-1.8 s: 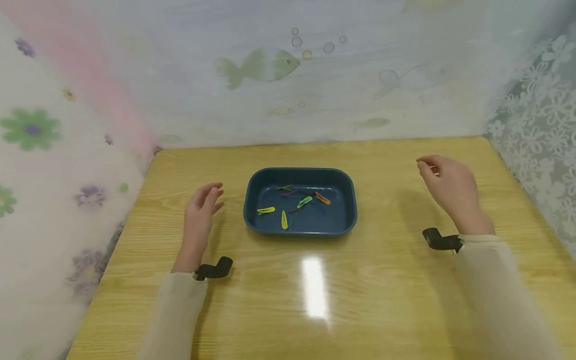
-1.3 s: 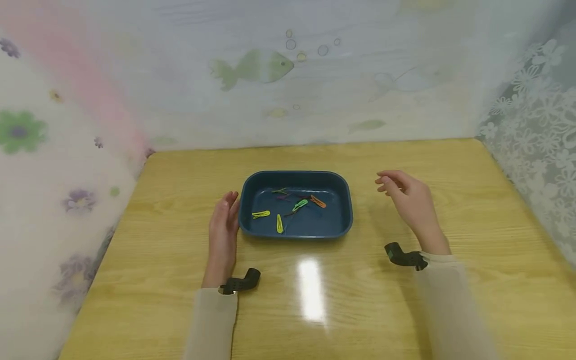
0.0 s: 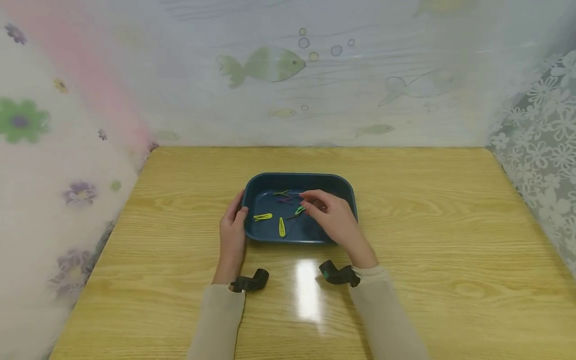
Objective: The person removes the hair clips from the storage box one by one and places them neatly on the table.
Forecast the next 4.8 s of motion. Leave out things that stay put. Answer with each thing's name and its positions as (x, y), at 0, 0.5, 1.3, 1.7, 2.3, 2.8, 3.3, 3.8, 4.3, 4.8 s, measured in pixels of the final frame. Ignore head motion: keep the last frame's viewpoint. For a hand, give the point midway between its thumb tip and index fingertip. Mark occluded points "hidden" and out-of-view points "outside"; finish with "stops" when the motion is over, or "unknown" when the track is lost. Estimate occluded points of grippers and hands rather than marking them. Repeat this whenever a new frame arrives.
light blue hair clip: hidden hidden hidden (292, 235) (296, 217) (297, 213) (307, 206) (316, 203) (334, 198) (349, 193)
right hand: (299, 201) (287, 212) (284, 227) (286, 227) (294, 212) (296, 208) (306, 202) (318, 199) (333, 190) (352, 187)

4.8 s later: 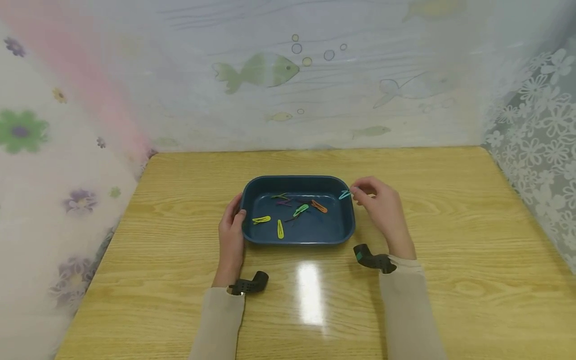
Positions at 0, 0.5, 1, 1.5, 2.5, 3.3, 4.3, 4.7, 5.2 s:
light blue hair clip: (346, 194) (362, 191) (368, 195) (376, 199) (386, 201) stops
right hand: (349, 188) (365, 186) (371, 189) (380, 195) (391, 200) (397, 196) (390, 184) (379, 184) (359, 189)

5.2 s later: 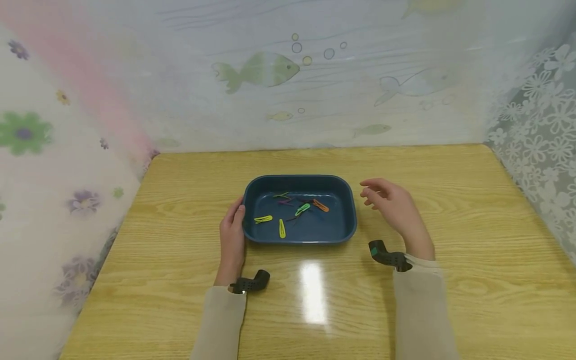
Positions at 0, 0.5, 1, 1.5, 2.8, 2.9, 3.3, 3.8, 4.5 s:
right hand: (360, 188) (341, 188) (312, 201) (290, 211) (274, 223) (274, 224) (274, 228) (276, 228) (277, 216)

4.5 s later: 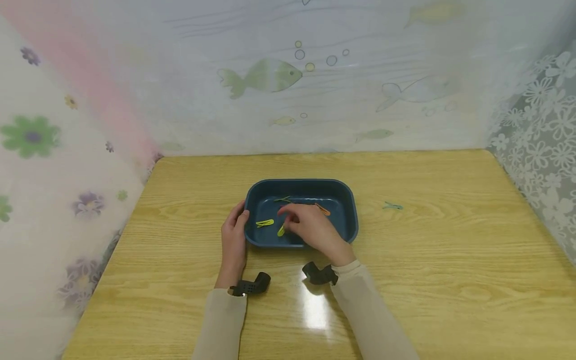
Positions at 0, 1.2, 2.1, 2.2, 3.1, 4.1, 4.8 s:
yellow hair clip: (283, 229) (316, 211) (354, 198) (358, 198) (381, 200) (399, 200) (398, 202)
right hand: (279, 220) (316, 204) (356, 190) (361, 190) (385, 195) (405, 198) (405, 200)

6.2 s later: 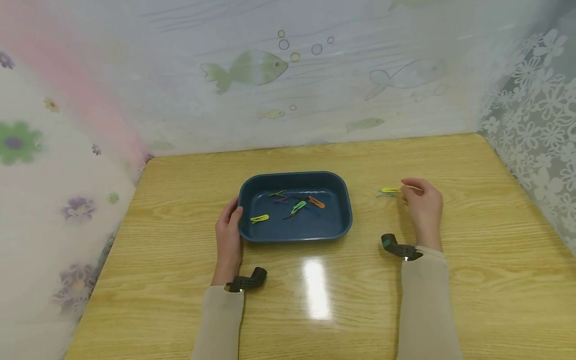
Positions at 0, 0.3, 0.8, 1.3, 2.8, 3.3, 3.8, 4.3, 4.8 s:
mint green hair clip: (299, 206) (299, 206) (299, 206) (299, 206) (299, 206) (297, 208) (295, 215) (299, 216) (300, 218)
right hand: (400, 182) (395, 178) (378, 178) (352, 177) (294, 206) (292, 212) (289, 217) (294, 218) (298, 220)

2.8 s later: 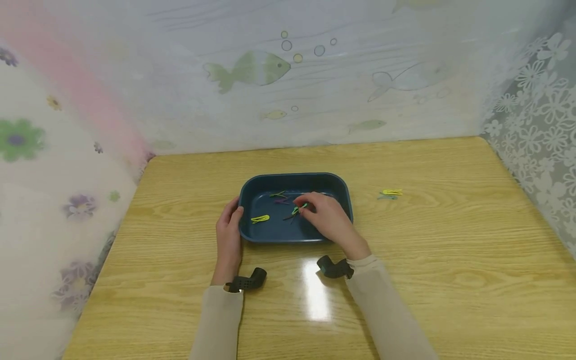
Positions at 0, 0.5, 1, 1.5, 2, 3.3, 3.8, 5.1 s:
mint green hair clip: (299, 209) (297, 209) (296, 216) (299, 217) (301, 219) (303, 210) (307, 207) (330, 188)
right hand: (294, 207) (293, 213) (290, 218) (295, 219) (298, 221) (299, 209) (306, 204) (330, 185)

